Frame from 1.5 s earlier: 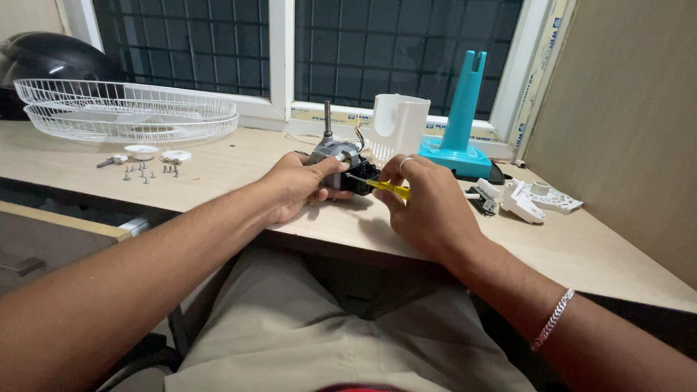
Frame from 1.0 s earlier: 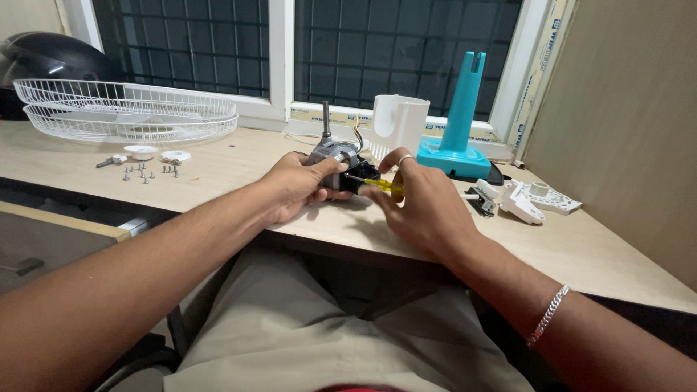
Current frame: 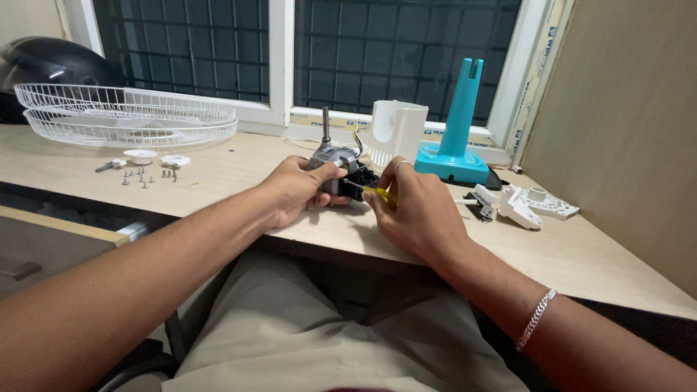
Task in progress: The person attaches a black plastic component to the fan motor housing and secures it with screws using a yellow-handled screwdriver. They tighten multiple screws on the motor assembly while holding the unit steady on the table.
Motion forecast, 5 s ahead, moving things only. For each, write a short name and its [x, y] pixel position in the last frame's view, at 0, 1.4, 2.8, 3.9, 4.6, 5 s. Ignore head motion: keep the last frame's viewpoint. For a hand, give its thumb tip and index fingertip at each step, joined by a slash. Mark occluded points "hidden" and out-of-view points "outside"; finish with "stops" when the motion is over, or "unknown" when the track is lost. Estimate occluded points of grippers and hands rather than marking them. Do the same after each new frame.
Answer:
left hand: [343, 169]/[339, 179] [342, 169]/[334, 178] [342, 168]/[334, 179] [342, 168]/[325, 173] [341, 169]/[325, 173] [342, 168]/[332, 176]
right hand: [365, 196]/[385, 190] [367, 188]/[383, 196] [367, 184]/[378, 186] [369, 195]/[374, 180] [370, 198]/[379, 185] [368, 190]/[382, 178]

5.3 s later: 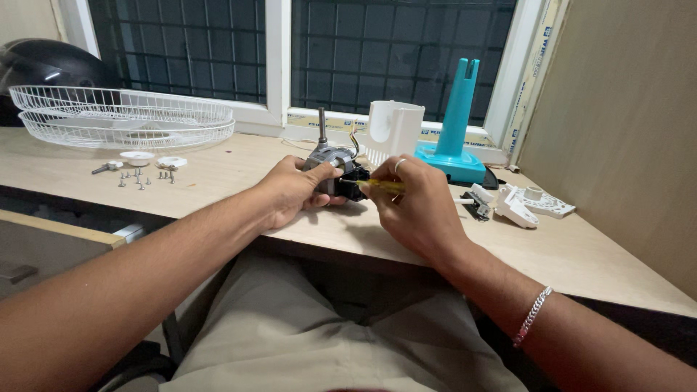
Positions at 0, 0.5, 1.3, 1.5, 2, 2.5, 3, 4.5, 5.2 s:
left hand: [337, 169]/[320, 173] [338, 169]/[335, 178] [337, 168]/[326, 176] [337, 169]/[328, 177] [338, 169]/[327, 175] [336, 169]/[315, 171] [337, 170]/[332, 180] [339, 169]/[329, 178] [338, 168]/[325, 175]
right hand: [365, 187]/[374, 181] [372, 184]/[378, 171] [375, 183]/[386, 187] [368, 181]/[385, 175] [371, 172]/[379, 172] [373, 182]/[381, 184] [370, 185]/[382, 178] [373, 174]/[378, 181] [381, 176]/[382, 189]

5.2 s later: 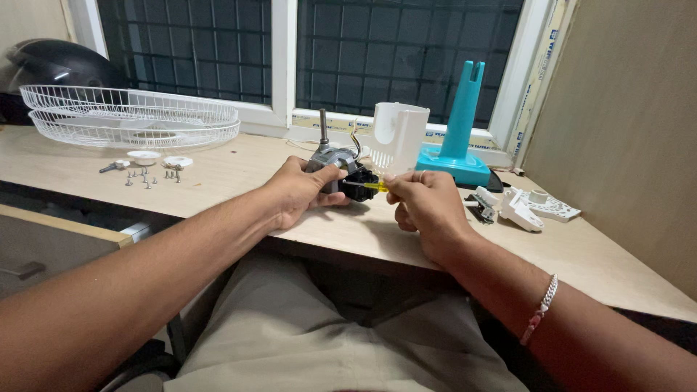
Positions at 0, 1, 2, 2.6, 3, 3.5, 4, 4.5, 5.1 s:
fan motor with black plastic component: [341, 172] [345, 171] [335, 171] [323, 167] stops
yellow-handled screwdriver: [379, 186] [448, 175] [429, 207] [450, 218] [468, 226] stops
small metal screw: hidden hidden hidden hidden hidden hidden hidden [259, 168] [340, 175]
left hand: [344, 169]/[331, 176] [335, 164]/[329, 173] [307, 162]/[307, 165] [287, 135]/[285, 136] [225, 141]/[222, 138] [186, 174]/[180, 165] [187, 181]/[183, 180] [265, 154]/[262, 160] [346, 163]/[336, 185]
right hand: [387, 178]/[388, 190] [453, 172]/[443, 167] [417, 220]/[416, 211] [370, 200]/[371, 195] [277, 210]/[276, 207] [240, 209]/[243, 197] [241, 212]/[245, 205] [291, 194]/[296, 186] [345, 182]/[340, 177]

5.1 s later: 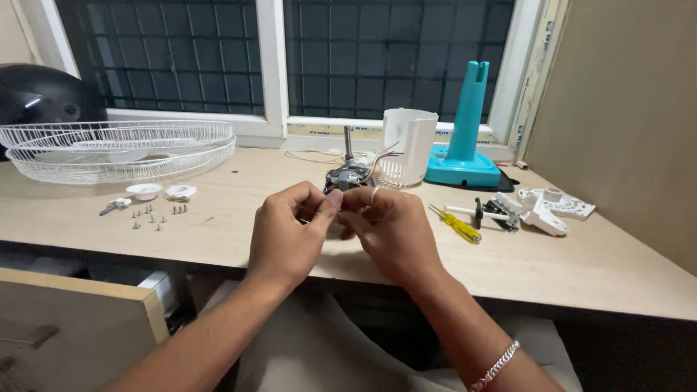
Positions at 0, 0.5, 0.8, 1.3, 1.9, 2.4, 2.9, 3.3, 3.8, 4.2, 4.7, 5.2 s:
fan motor with black plastic component: [350, 181] [350, 181] [359, 218] [356, 229] [350, 236] [354, 233] stops
yellow-handled screwdriver: [458, 225] [458, 225] [458, 225] [458, 225] [458, 225] [458, 225] [458, 225] [458, 225] [458, 225] [458, 225] [451, 232] [446, 237]
small metal screw: [335, 205] [386, 228] [385, 233] [384, 234] [379, 218] [375, 203] [371, 205] stops
left hand: [341, 193]/[332, 215] [335, 169]/[327, 175] [367, 219]/[352, 182] [369, 242]/[343, 186] [380, 242]/[338, 184] [376, 242]/[343, 182] stops
right hand: [341, 211]/[337, 206] [387, 226]/[389, 225] [387, 233]/[388, 231] [386, 237]/[386, 230] [382, 223]/[384, 218] [379, 204]/[382, 204] [374, 208]/[379, 212] [374, 207]/[374, 204] [372, 207]/[378, 204] [374, 203]/[379, 201] [431, 210]/[434, 204] [443, 245]/[457, 229]

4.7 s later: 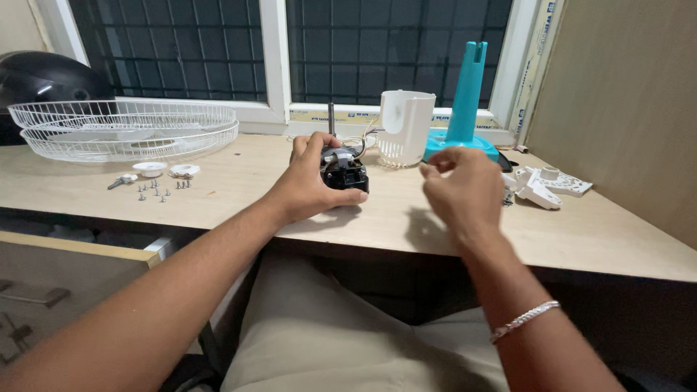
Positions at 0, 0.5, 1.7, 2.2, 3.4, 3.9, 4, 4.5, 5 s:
yellow-handled screwdriver: [451, 198] [441, 195] [406, 182] [407, 182] [409, 187] [412, 186] [410, 183] [405, 183] [402, 185]
right hand: [427, 171]/[430, 165] [438, 207]/[452, 192] [398, 178]/[402, 183] [398, 179]/[402, 183] [396, 188]/[407, 179] [394, 183]/[403, 184] [391, 180]/[404, 182] [387, 175]/[404, 173] [388, 185]/[403, 176]

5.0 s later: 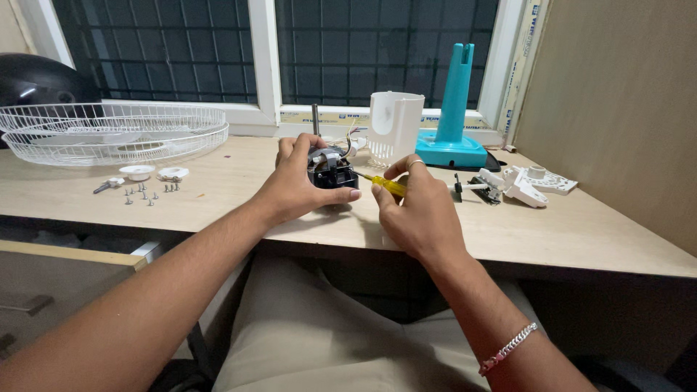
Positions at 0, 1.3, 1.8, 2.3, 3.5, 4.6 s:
yellow-handled screwdriver: [388, 185] [380, 180] [371, 185] [378, 191] [385, 188] [387, 190]
left hand: [357, 199]/[320, 146] [352, 200]/[321, 145] [348, 201]/[322, 144] [344, 206]/[319, 151] stops
right hand: [377, 187]/[391, 177] [387, 172]/[389, 174] [376, 175]/[382, 186] [371, 193]/[384, 184] [365, 176]/[374, 177] [365, 176]/[377, 187]

